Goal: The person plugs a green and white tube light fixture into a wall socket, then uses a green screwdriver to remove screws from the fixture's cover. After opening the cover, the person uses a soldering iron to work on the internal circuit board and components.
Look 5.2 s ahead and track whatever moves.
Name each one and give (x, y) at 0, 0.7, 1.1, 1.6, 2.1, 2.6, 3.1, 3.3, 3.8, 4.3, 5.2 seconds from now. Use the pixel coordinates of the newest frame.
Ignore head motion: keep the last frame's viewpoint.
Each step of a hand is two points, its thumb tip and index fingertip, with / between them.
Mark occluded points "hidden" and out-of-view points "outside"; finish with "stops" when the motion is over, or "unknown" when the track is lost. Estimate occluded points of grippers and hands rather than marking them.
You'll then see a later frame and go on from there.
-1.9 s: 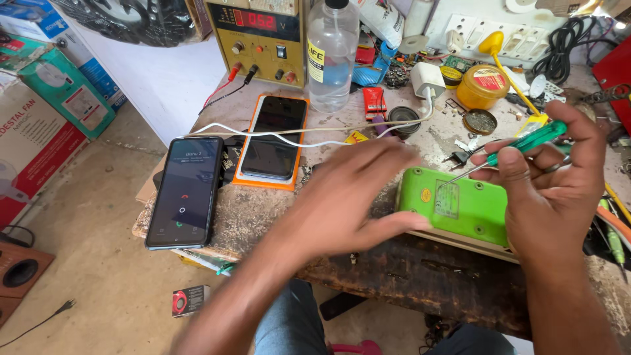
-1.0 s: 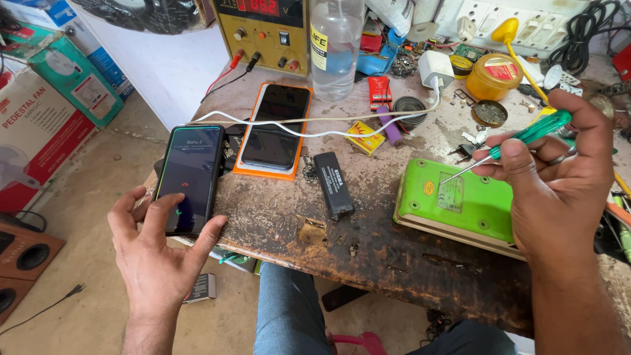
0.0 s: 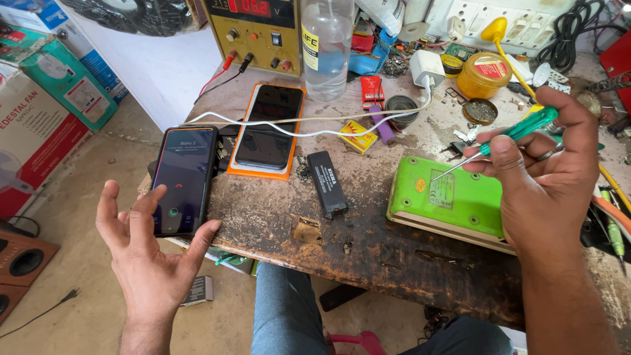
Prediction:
green-handled screwdriver: (508, 137) (504, 136) (505, 135) (505, 136) (503, 137) (549, 162) (506, 169) (499, 156) (477, 137) (438, 125) (443, 127)
left hand: (215, 226)/(158, 189) (214, 232)/(174, 209) (212, 230)/(177, 207) (212, 232)/(185, 217) (307, 230)/(268, 188) (414, 242)/(417, 139) (419, 242)/(424, 149) (420, 242)/(421, 151) (420, 242)/(416, 149) (419, 241)/(411, 152) (417, 241)/(406, 154)
right hand: (497, 136)/(540, 95) (495, 138)/(539, 97) (494, 137)/(535, 100) (494, 135)/(539, 93) (491, 140)/(535, 103) (525, 172)/(610, 135) (485, 181)/(557, 141) (478, 169)/(544, 128) (448, 154)/(517, 107) (437, 119)/(446, 93) (452, 107)/(463, 80)

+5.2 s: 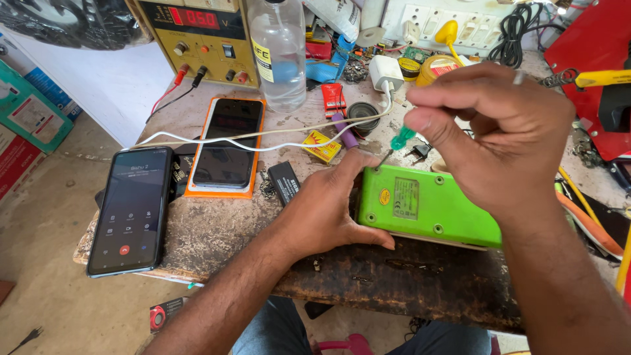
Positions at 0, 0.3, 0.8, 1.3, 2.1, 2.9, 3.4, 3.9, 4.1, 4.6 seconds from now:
green and white light fixture: (432, 208) (429, 207) (425, 207) (423, 208) (418, 206) (431, 197) (426, 197) (429, 205) stops
green-handled screwdriver: (402, 137) (402, 134) (398, 124) (392, 123) (392, 125) outside hidden hidden hidden hidden
left hand: (392, 245)/(374, 160) (392, 246)/(373, 160) (391, 247)/(370, 163) (388, 247)/(370, 160) (384, 248)/(370, 158) (368, 219)/(371, 138) (386, 229)/(370, 133) (396, 224)/(370, 146) (400, 230)/(379, 156) (390, 220)/(376, 167)
right hand: (411, 113)/(419, 87) (404, 113)/(411, 90) (399, 117)/(397, 88) (401, 119)/(395, 85) (397, 138)/(393, 92) (368, 221)/(362, 206) (509, 239)/(520, 225) (507, 230)/(515, 218) (511, 233)/(518, 221) (500, 235)/(508, 223)

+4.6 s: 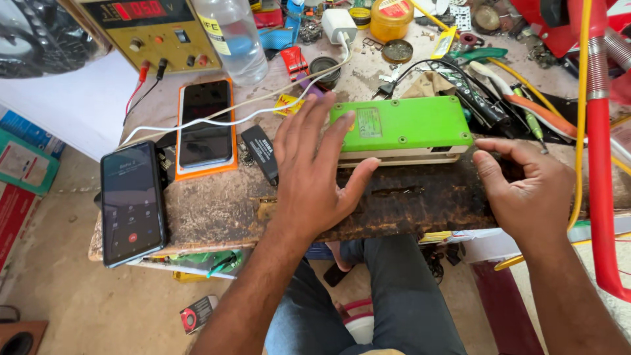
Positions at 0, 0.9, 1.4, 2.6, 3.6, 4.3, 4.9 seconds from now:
green and white light fixture: (399, 130) (399, 130) (399, 130) (383, 150) (389, 131) stops
green-handled screwdriver: hidden hidden hidden (577, 111) (457, 95) (434, 92) (435, 89)
metal screwdriver shaft: hidden hidden hidden (507, 160) hidden (575, 71) (544, 103)
left hand: (374, 162)/(348, 114) (335, 224)/(332, 226) (357, 271)/(346, 261) (407, 200)/(412, 115) (438, 135)/(439, 90) (416, 117)/(430, 85) (423, 116)/(439, 94)
right hand: (480, 155)/(485, 142) (497, 153)/(499, 142) (468, 170)/(472, 157) (523, 156)/(598, 116) (461, 145)/(466, 122) (565, 79)/(571, 67) (513, 110)/(516, 106)

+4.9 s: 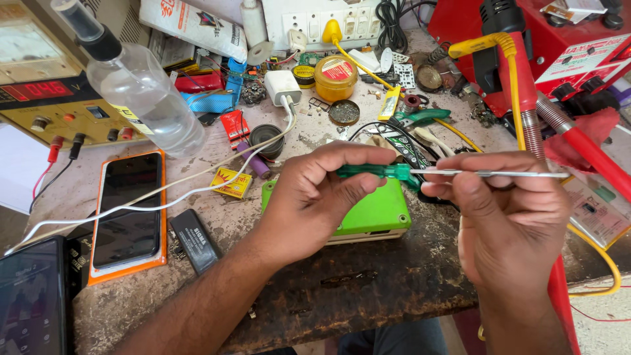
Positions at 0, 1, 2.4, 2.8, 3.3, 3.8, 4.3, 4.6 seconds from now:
green-handled screwdriver: (380, 172) (407, 190) (442, 189) (432, 202) (423, 195) (435, 193) (433, 204) hidden
metal screwdriver shaft: (490, 174) (474, 197) (412, 214) (411, 217) (409, 215) hidden hidden hidden
left hand: (374, 185)/(388, 161) (382, 205)/(393, 178) (390, 250)/(369, 164) (390, 252)/(369, 164) (393, 259)/(368, 163) (410, 222)/(419, 203) (417, 230)/(414, 220) (413, 223)/(418, 219)
right hand: (462, 180)/(464, 174) (464, 198)/(471, 193) (429, 212)/(461, 153) (441, 194)/(464, 169) (439, 173)/(455, 165) (439, 204)/(460, 182) (456, 201)/(467, 175) (479, 187)/(465, 178)

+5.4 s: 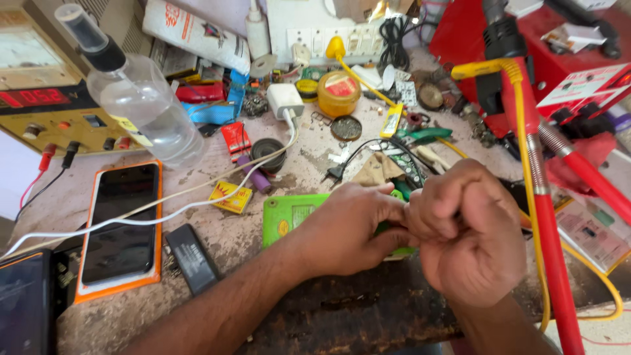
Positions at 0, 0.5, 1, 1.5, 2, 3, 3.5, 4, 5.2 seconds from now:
green-handled screwdriver: hidden (430, 222) (433, 215) (436, 209) (432, 219) (428, 221) (435, 214) (434, 216) (435, 211)
left hand: (409, 244)/(412, 237) (385, 230)/(402, 206) (387, 245)/(424, 187) (415, 244)/(417, 234) (419, 246)/(410, 234) (410, 246)/(410, 237) (411, 246)/(410, 236) (418, 245)/(410, 232) (409, 239)/(411, 228)
right hand: (493, 188)/(449, 210) (475, 206)/(440, 203) (467, 215)/(430, 239) (446, 205)/(464, 173) (435, 211)/(460, 184) (467, 221)/(422, 223) (451, 210)/(433, 183) (458, 226)/(427, 199) (457, 216)/(447, 185)

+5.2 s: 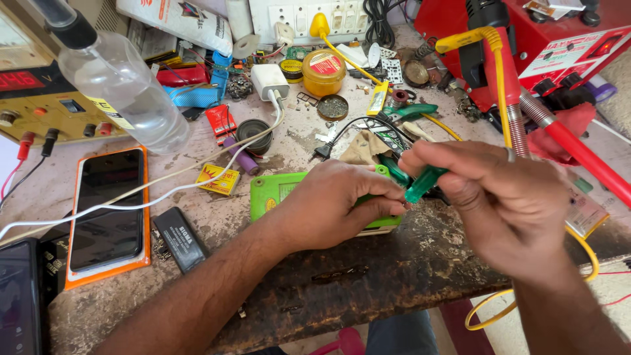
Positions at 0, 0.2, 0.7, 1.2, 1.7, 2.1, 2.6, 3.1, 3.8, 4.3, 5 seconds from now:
green-handled screwdriver: (422, 184) (426, 189) (421, 182) (422, 180) (420, 177) (425, 180) (421, 180) (418, 170) (443, 159) (420, 193) (420, 193)
left hand: (398, 214)/(399, 204) (401, 216)/(402, 206) (372, 209)/(405, 186) (372, 213)/(411, 159) (389, 244)/(374, 144) (382, 251)/(369, 159) (384, 245)/(373, 137) (386, 244)/(378, 163) (383, 241)/(378, 152) (369, 242)/(367, 124) (369, 234)/(372, 138)
right hand: (442, 187)/(432, 157) (434, 187)/(442, 158) (421, 190)/(429, 149) (440, 188)/(431, 153) (436, 188)/(436, 140) (413, 198)/(433, 139) (412, 204)/(435, 143) (408, 211)/(434, 138) (433, 182)/(464, 111) (388, 248)/(391, 152) (390, 241)/(381, 155)

